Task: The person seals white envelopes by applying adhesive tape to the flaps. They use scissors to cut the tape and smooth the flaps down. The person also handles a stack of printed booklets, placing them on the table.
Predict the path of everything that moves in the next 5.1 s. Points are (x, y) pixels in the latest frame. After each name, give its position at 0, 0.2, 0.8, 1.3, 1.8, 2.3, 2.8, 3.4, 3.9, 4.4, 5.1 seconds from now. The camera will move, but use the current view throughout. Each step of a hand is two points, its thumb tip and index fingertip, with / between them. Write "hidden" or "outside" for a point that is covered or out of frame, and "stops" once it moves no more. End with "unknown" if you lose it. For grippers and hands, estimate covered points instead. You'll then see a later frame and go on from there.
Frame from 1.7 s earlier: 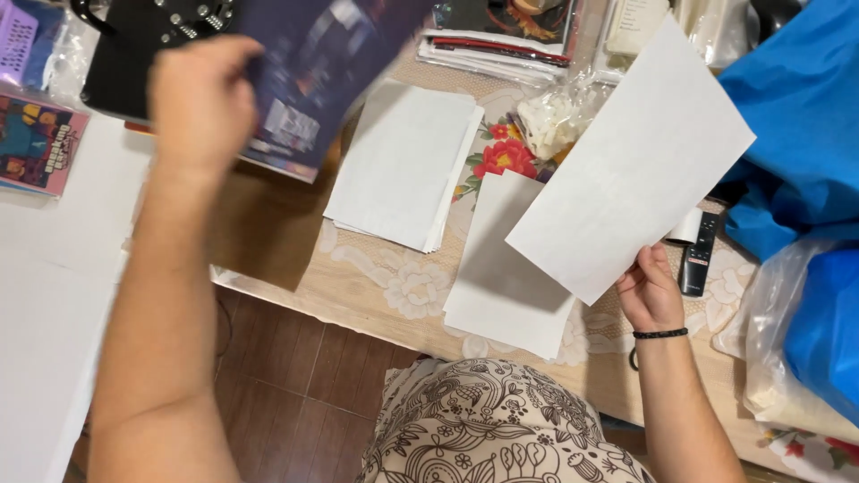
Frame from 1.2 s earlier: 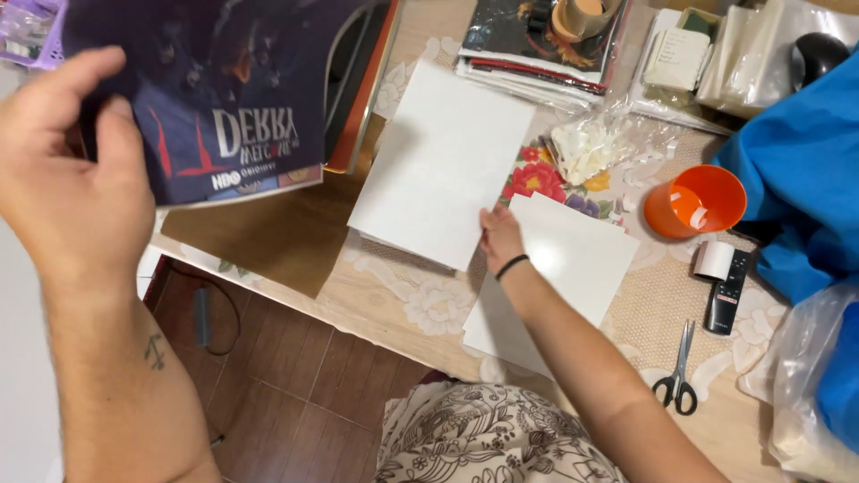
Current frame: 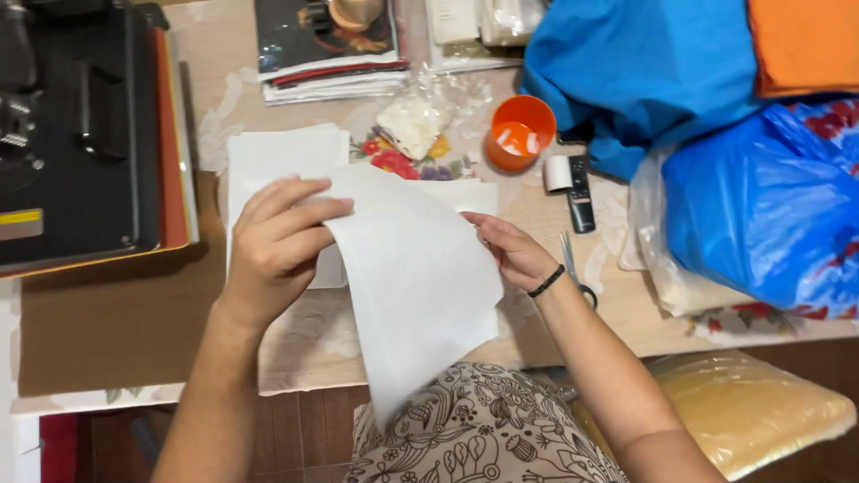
purple Derry poster sheet with white back: (416, 275) (431, 247) (440, 263) (227, 291) (129, 301) (148, 272) (244, 276) (436, 258) (428, 262) (435, 266) (393, 232)
pink and blue printed sheet with white back: (416, 275) (448, 247) (447, 259) (500, 193) (259, 253) (311, 189) (285, 221) stops
left hand: (311, 216)/(324, 242) (370, 213)/(376, 189) (351, 249)/(356, 239) (129, 313)/(129, 290) (172, 281)/(189, 259) (175, 283)/(200, 285) (278, 271)/(289, 295) (377, 253)/(381, 263) (461, 276)/(422, 259) (410, 274)/(410, 251) (328, 249)/(327, 231)
right hand: (478, 229)/(460, 217) (500, 229)/(497, 214) (523, 248)/(524, 236) (528, 216)/(535, 205) (347, 172)/(342, 159) (349, 240)/(353, 231) (388, 253)/(394, 234) (494, 265)/(486, 266) (473, 277)/(478, 267) (463, 290)/(495, 241) (468, 246)/(476, 225)

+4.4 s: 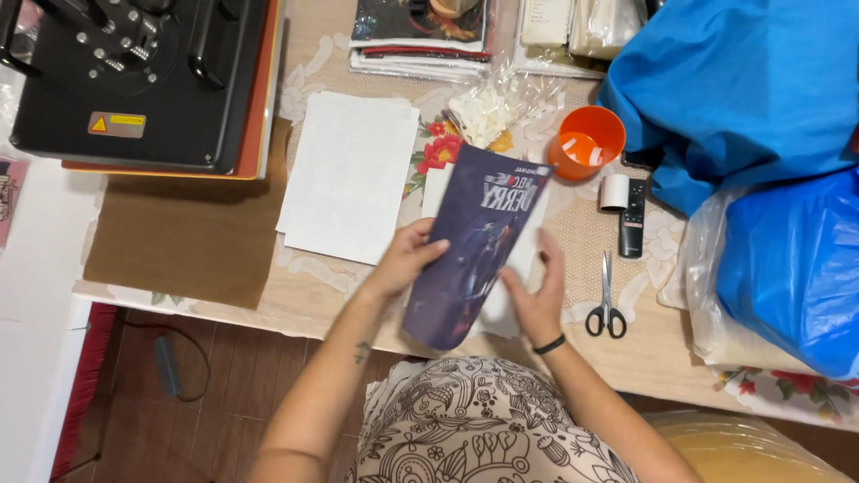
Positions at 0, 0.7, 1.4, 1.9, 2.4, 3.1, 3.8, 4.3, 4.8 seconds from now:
purple Derry poster sheet with white back: (476, 244) (444, 205) (475, 250) (490, 243) (496, 244) (484, 254) (478, 256) (487, 252) (480, 252)
left hand: (452, 246)/(456, 225) (381, 206)/(385, 190) (447, 252)/(422, 218) (454, 273)/(427, 245) (459, 284)/(432, 253) (421, 222)/(423, 222) (431, 230)/(419, 222) (476, 276)/(470, 236) (466, 275)/(459, 239)
right hand: (498, 273)/(540, 235) (512, 235)/(524, 218) (525, 234)/(522, 233) (520, 244)/(529, 242) (527, 239)/(541, 231) (528, 242)/(531, 234) (601, 148)/(597, 135) (595, 159)/(597, 154) (600, 153)/(604, 154)

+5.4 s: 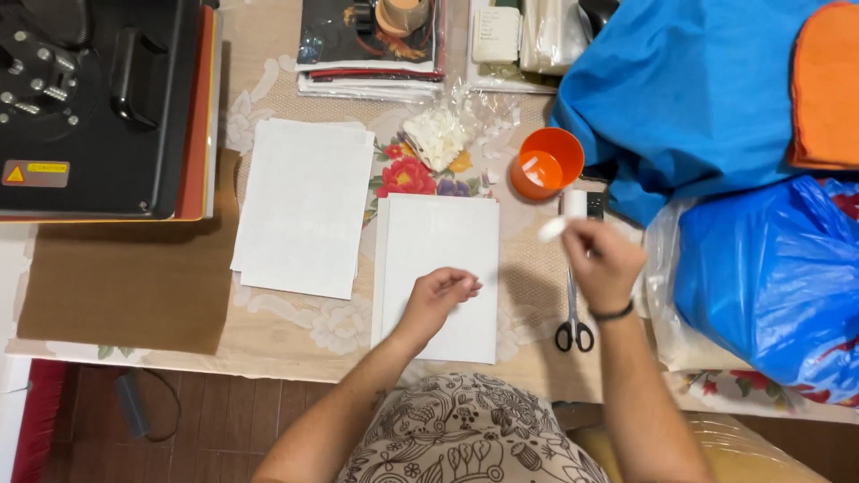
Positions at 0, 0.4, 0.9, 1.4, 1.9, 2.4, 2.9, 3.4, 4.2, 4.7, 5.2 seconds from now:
black-handled scissors: (573, 317) (573, 317) (570, 306) (563, 311) (482, 349) (468, 347) (475, 344) (563, 303) (472, 280) stops
small white piece of tape: (552, 229) (519, 315) (457, 310) (434, 292) (438, 288) (444, 290) (458, 279) (541, 260) (483, 271) (471, 268) (466, 259)
left hand: (472, 282)/(474, 277) (509, 323)/(501, 300) (454, 320)/(460, 293) (432, 304)/(443, 271) (427, 300)/(450, 264) (432, 302)/(453, 272) (444, 297)/(463, 262) (535, 272)/(543, 250) (477, 272)/(480, 257) (465, 268)/(467, 258) (459, 260)/(461, 258)
right hand: (570, 226)/(567, 227) (531, 307)/(532, 304) (564, 333)/(580, 310) (555, 329)/(573, 306) (479, 385)/(494, 365) (479, 381)/(490, 359) (487, 377)/(497, 353) (561, 328)/(571, 299) (487, 277)/(490, 270) (471, 270)/(471, 267) (469, 261)/(470, 259)

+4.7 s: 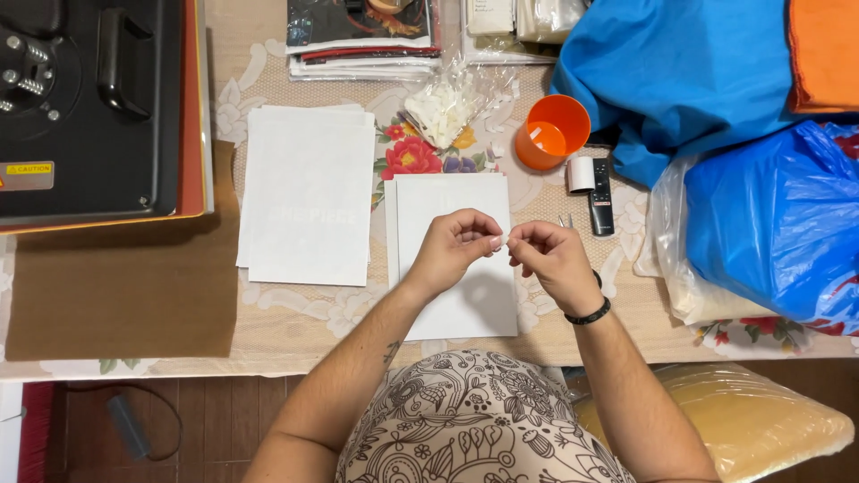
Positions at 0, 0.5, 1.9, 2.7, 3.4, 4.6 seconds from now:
small white piece of tape: (505, 241) (499, 233) (494, 294) (520, 222) (517, 221) hidden
left hand: (499, 242)/(500, 232) (493, 234)/(495, 232) (484, 313)/(490, 300) (414, 249)/(393, 242) (419, 248)/(391, 241) (410, 243)/(402, 228)
right hand: (506, 243)/(504, 241) (501, 235)/(502, 234) (506, 281)/(495, 288) (499, 242)/(525, 220) (494, 242)/(523, 219) (497, 216)/(533, 203)

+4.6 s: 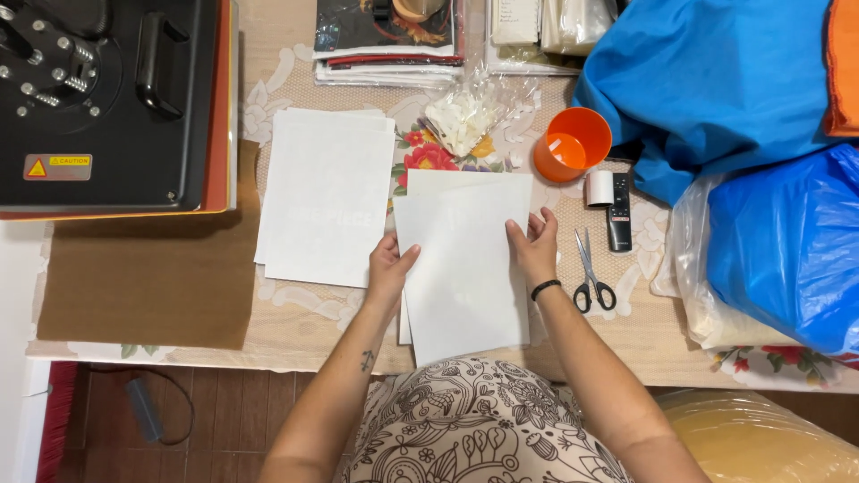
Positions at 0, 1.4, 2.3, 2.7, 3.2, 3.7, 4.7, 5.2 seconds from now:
glossy white blank panel: (467, 184) (468, 267) (470, 269) (473, 270) (474, 270) (468, 271) (471, 271) (466, 276)
small white piece of tape: hidden (578, 190) (577, 186) (579, 187) (580, 191) (578, 191) (578, 190) (485, 208)
left hand: (420, 246)/(413, 231) (417, 242)/(413, 229) (427, 206)/(419, 203) (430, 207)/(423, 204) (438, 208)/(432, 207) (439, 205)/(433, 204) (441, 214)/(439, 204) (441, 209)/(439, 199)
right hand: (510, 224)/(546, 212) (552, 218)/(580, 201) (550, 215)/(581, 193) (554, 215)/(582, 196) (556, 216)/(581, 198) (556, 216)/(581, 199) (554, 220)/(581, 200) (492, 212)/(495, 204)

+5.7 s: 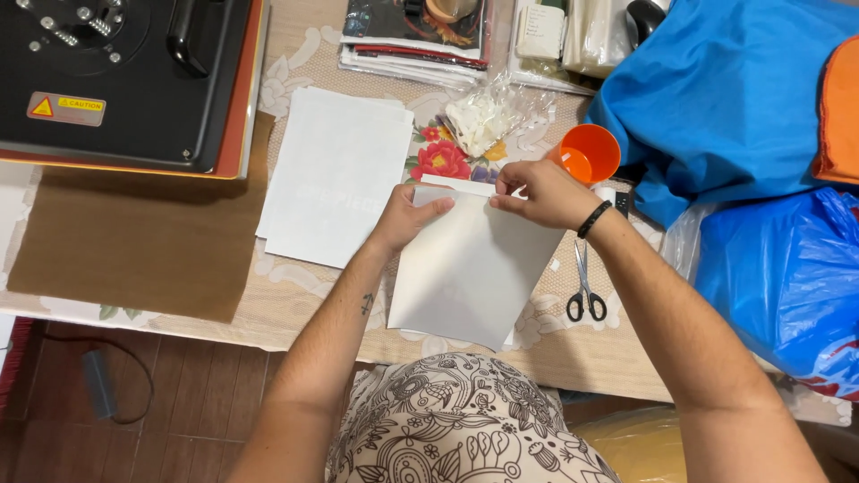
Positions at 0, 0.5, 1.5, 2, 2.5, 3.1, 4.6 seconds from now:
purple Derry poster sheet with white back: (471, 266) (472, 265) (476, 254) (495, 250) (506, 258) (508, 261) (546, 271)
glossy white blank panel: (471, 266) (472, 265) (476, 254) (495, 250) (506, 258) (508, 261) (546, 271)
small white piece of tape: (490, 200) (491, 196) (493, 204) (512, 207) (528, 212) (539, 210) hidden
left hand: (457, 204)/(454, 193) (456, 204)/(454, 191) (447, 205)/(447, 195) (415, 198)/(419, 188) (430, 202)/(434, 192) (426, 195)/(435, 193) (500, 232)/(518, 234)
right hand: (493, 202)/(500, 200) (496, 201)/(501, 186) (567, 218)/(563, 217) (619, 236)/(615, 225) (633, 236)/(629, 230) (640, 238)/(630, 232) (648, 248)/(635, 246)

